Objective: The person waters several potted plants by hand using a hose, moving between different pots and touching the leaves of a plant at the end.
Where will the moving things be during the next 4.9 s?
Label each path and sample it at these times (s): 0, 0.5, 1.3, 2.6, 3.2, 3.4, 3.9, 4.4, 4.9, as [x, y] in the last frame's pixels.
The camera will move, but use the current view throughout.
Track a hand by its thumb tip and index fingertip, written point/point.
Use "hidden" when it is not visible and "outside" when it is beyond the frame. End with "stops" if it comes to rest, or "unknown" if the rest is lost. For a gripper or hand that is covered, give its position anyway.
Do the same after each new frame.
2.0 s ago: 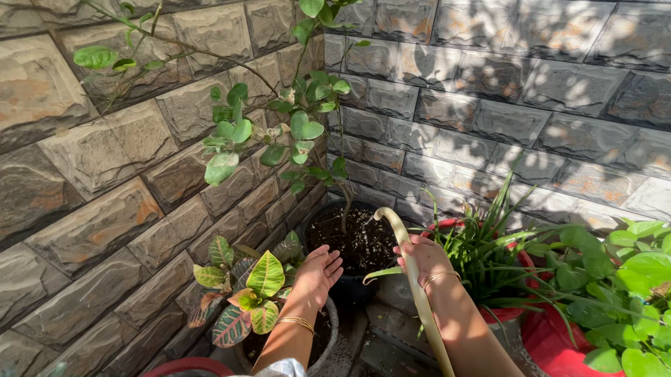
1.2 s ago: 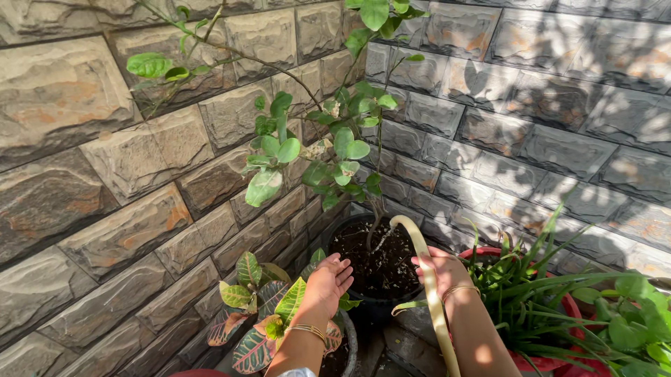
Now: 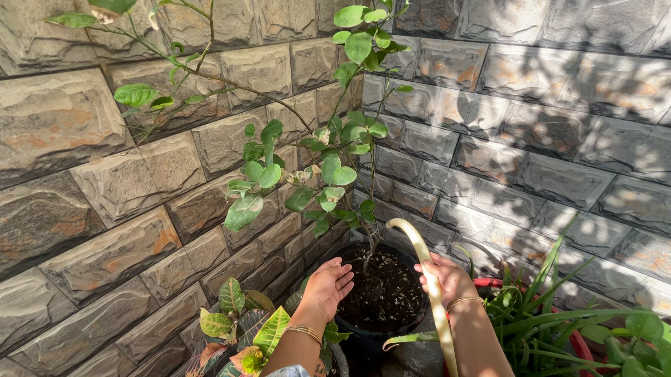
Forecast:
cream garden hose: [432, 285] [447, 305] [445, 334] [414, 331] [424, 339] [415, 334] [433, 315] [442, 309] [418, 297]
left hand: [338, 265]/[340, 259] [344, 275]/[347, 269] [358, 289]/[362, 283] [344, 288]/[346, 282] [344, 287]/[344, 279] [340, 286]/[342, 279] [333, 284]/[333, 279] [338, 283]/[339, 276] [328, 283]/[329, 276]
right hand: [427, 263]/[423, 253] [442, 286]/[437, 278] [438, 317]/[435, 313] [407, 316]/[401, 306] [416, 314]/[413, 305] [408, 314]/[402, 302] [424, 289]/[422, 277] [435, 283]/[434, 273] [408, 275]/[403, 265]

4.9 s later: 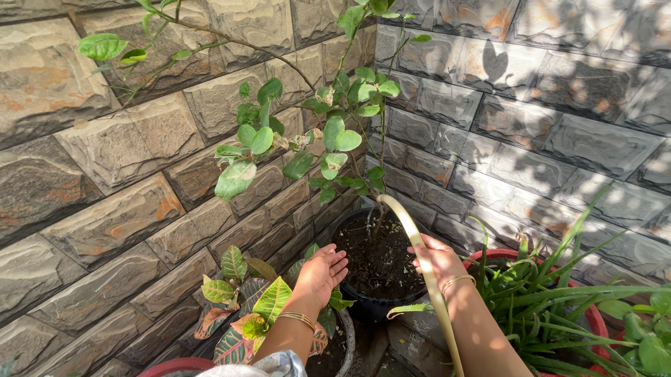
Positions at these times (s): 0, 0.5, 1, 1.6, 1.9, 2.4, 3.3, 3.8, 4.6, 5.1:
cream garden hose: [427, 268] [410, 273] [420, 258] [451, 266] [469, 280] [473, 305] [450, 316] [419, 311] [418, 294] [419, 283]
left hand: [333, 252]/[334, 245] [330, 255]/[331, 248] [321, 253]/[323, 246] [341, 251]/[343, 245] [356, 251]/[358, 245] [364, 258]/[368, 252] [349, 265]/[353, 259] [333, 266]/[338, 260] [331, 255]/[334, 249] [337, 250]/[339, 244]
right hand: [417, 245]/[413, 235] [401, 258]/[394, 249] [412, 239]/[408, 231] [447, 244]/[444, 235] [463, 254]/[461, 248] [466, 279]/[464, 277] [441, 292]/[438, 290] [411, 298]/[407, 288] [410, 273]/[405, 266] [409, 259]/[403, 251]

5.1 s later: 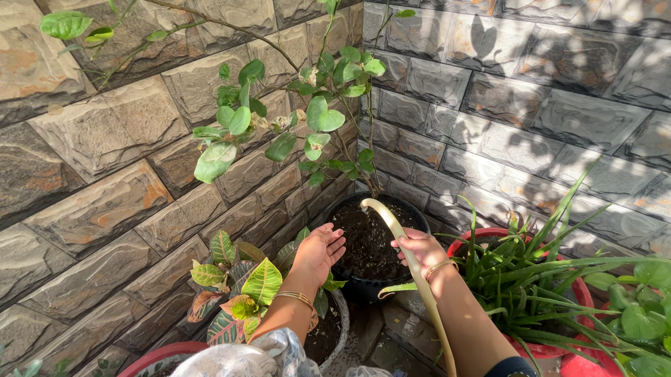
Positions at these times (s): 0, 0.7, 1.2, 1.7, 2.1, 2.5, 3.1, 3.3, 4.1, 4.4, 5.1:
cream garden hose: [411, 262] [403, 248] [405, 242] [416, 237] [411, 235] [417, 233] [413, 232] [411, 234] [410, 232] [417, 236] [419, 237]
left hand: [329, 231]/[331, 225] [315, 227]/[319, 221] [318, 220]/[320, 215] [322, 218]/[324, 214] [321, 218]/[323, 214] [321, 222]/[322, 216] [322, 225]/[322, 218] [319, 225]/[321, 218] [317, 226]/[319, 219] [319, 228]/[321, 221] [326, 228]/[329, 221]
right hand: [401, 238]/[396, 231] [391, 224]/[388, 218] [394, 219]/[389, 213] [408, 215]/[405, 205] [401, 216]/[395, 207] [409, 212]/[406, 204] [404, 214]/[400, 205] [402, 214]/[397, 205] [403, 214]/[400, 205] [408, 217]/[405, 210] [410, 218]/[406, 210]

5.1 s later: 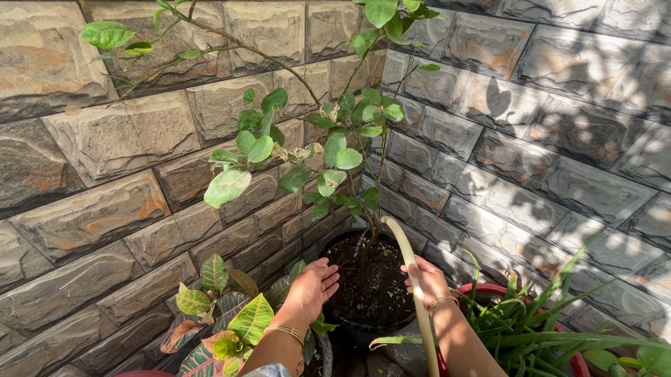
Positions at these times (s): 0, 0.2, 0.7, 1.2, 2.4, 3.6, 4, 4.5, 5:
cream garden hose: [416, 287] [425, 291] [443, 315] [438, 345] [399, 348] [426, 341] [408, 343] [416, 337] [400, 323]
left hand: [323, 267]/[326, 259] [324, 268]/[327, 260] [340, 271]/[342, 263] [342, 279]/[347, 272] [314, 297]/[317, 286] [333, 290]/[334, 280] [337, 284]/[339, 275] stops
right hand: [410, 266]/[406, 256] [421, 267]/[419, 258] [441, 289]/[437, 283] [432, 315]/[428, 309] [392, 330]/[387, 318] [422, 320]/[417, 312] [402, 324]/[395, 311] [414, 318]/[412, 305] [400, 319]/[396, 306]

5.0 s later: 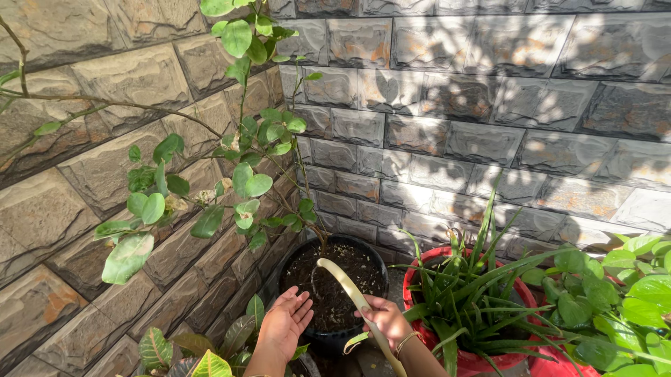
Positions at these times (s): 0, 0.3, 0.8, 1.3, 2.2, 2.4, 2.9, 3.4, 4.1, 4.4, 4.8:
cream garden hose: [366, 312] [369, 305] [378, 294] [369, 300] [367, 302] [380, 299] [382, 301] [355, 343] outside outside outside
left hand: [293, 297]/[296, 289] [293, 294]/[298, 286] [298, 292]/[301, 286] [296, 291]/[301, 284] [299, 292]/[304, 285] [301, 292]/[305, 285] [297, 299]/[300, 290] [255, 355]/[259, 343] outside outside outside
right hand: [364, 308]/[358, 298] [369, 306]/[366, 295] [379, 298]/[378, 287] [369, 300]/[368, 290] [367, 304]/[364, 292] [377, 295]/[374, 282] [376, 293]/[372, 282] [349, 338]/[341, 327] outside outside outside

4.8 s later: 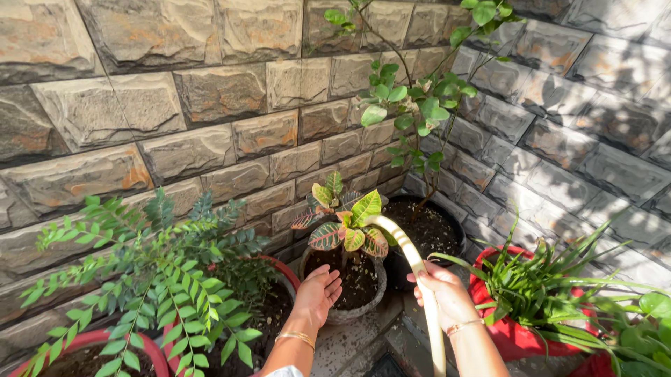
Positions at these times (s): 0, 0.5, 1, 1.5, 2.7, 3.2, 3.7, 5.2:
cream garden hose: [423, 283] [410, 278] [393, 267] [364, 260] [361, 254] [362, 246] [357, 241] [396, 274]
left hand: [325, 272]/[329, 265] [327, 301]/[330, 293] [331, 285]/[335, 279] [336, 280]/[344, 273] [352, 268]/[366, 274] [349, 262]/[366, 268] [346, 255]/[358, 258] [319, 259]/[322, 256]
right hand: [420, 274]/[413, 263] [408, 271]/[399, 261] [390, 258]/[385, 245] [361, 239]/[358, 234] [357, 241]/[352, 236] [359, 234]/[354, 229] [354, 228]/[349, 220] [391, 265]/[384, 252]

